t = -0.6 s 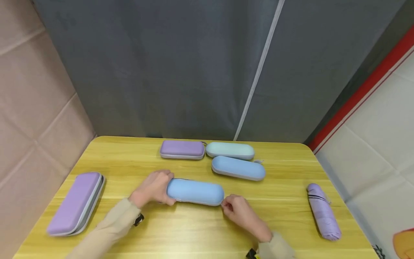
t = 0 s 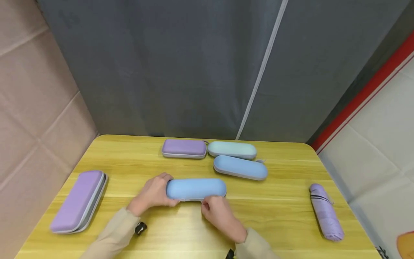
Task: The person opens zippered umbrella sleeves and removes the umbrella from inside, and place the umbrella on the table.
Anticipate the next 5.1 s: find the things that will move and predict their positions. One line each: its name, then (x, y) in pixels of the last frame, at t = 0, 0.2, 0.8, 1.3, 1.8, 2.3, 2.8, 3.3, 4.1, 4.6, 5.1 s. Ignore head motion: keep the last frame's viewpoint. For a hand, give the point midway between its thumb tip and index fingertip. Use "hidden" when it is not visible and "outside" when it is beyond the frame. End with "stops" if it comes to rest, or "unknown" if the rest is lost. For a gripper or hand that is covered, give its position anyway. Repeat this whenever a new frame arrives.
light blue zippered umbrella case: (196, 189) (195, 189) (194, 190) (194, 192) (197, 196) (197, 196) (196, 196) (192, 196) stops
light blue folded umbrella: hidden hidden hidden hidden hidden hidden hidden (201, 196) (202, 196) (205, 196) (210, 197)
left hand: (175, 193) (175, 192) (175, 193) (176, 189) (182, 174) (196, 169) (194, 174) (187, 175) (187, 178) (188, 179) (184, 181)
right hand: (204, 209) (198, 208) (190, 208) (213, 194) (208, 210) (204, 210) (206, 205) (198, 192) (197, 189) (198, 187) (209, 189)

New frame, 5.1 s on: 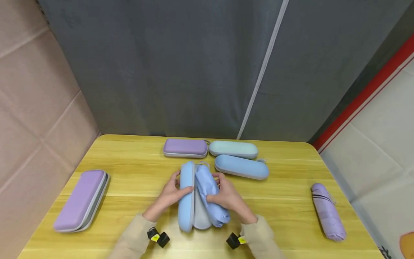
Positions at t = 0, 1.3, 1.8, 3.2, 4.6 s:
light blue zippered umbrella case: (191, 196) (117, 193) (115, 191) (106, 190) (106, 190)
light blue folded umbrella: (211, 196) (299, 204) (308, 208) stops
left hand: (186, 180) (112, 178) (111, 177) (130, 172) unknown
right hand: (210, 188) (302, 197) (310, 200) (255, 188) unknown

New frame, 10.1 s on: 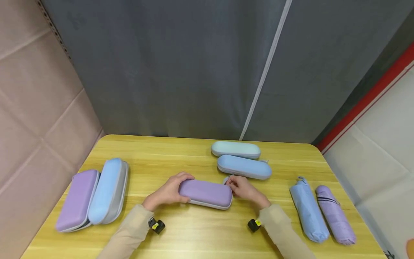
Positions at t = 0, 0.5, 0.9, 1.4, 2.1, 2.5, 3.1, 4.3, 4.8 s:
small purple zippered umbrella case: (206, 194) (205, 194) (205, 194) (204, 194) (202, 197) (200, 197) (197, 196) stops
left hand: (192, 190) (192, 191) (192, 192) (190, 195) (189, 202) (190, 205) (191, 200) (195, 177) (187, 178)
right hand: (228, 187) (234, 194) (235, 201) (231, 207) (222, 204) (215, 203) (207, 211) (208, 207) (216, 211)

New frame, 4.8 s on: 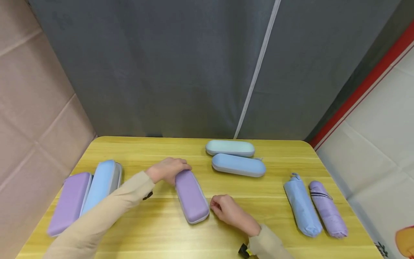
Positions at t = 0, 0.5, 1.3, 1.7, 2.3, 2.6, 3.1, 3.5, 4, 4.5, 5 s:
small purple zippered umbrella case: (191, 196) (192, 193) (193, 191) (193, 188) (192, 187) (191, 187) (191, 187) (190, 188) (195, 195) (190, 200) (189, 199)
left hand: (182, 178) (175, 184) (173, 191) (174, 191) (173, 191) (173, 191) (173, 191) (173, 191) (176, 182) (192, 178) (191, 182)
right hand: (211, 210) (218, 207) (218, 209) (217, 204) (211, 203) (203, 203) (188, 206) (204, 184) (210, 203) (201, 215) (201, 204)

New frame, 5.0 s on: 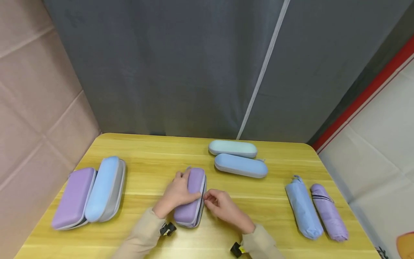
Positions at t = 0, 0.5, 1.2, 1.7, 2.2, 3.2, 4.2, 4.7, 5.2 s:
small purple zippered umbrella case: (191, 198) (184, 195) (180, 194) (180, 194) (172, 194) (133, 187) (130, 185) stops
plain purple folded umbrella: hidden (192, 199) (192, 195) (194, 194) (215, 194) (293, 209) (302, 211) stops
left hand: (193, 181) (177, 183) (175, 186) (174, 185) (160, 183) (130, 177) (155, 166) (205, 159) (218, 158)
right hand: (203, 203) (195, 182) (186, 183) (188, 181) (211, 182) (293, 196) (274, 185) (264, 166) (261, 167)

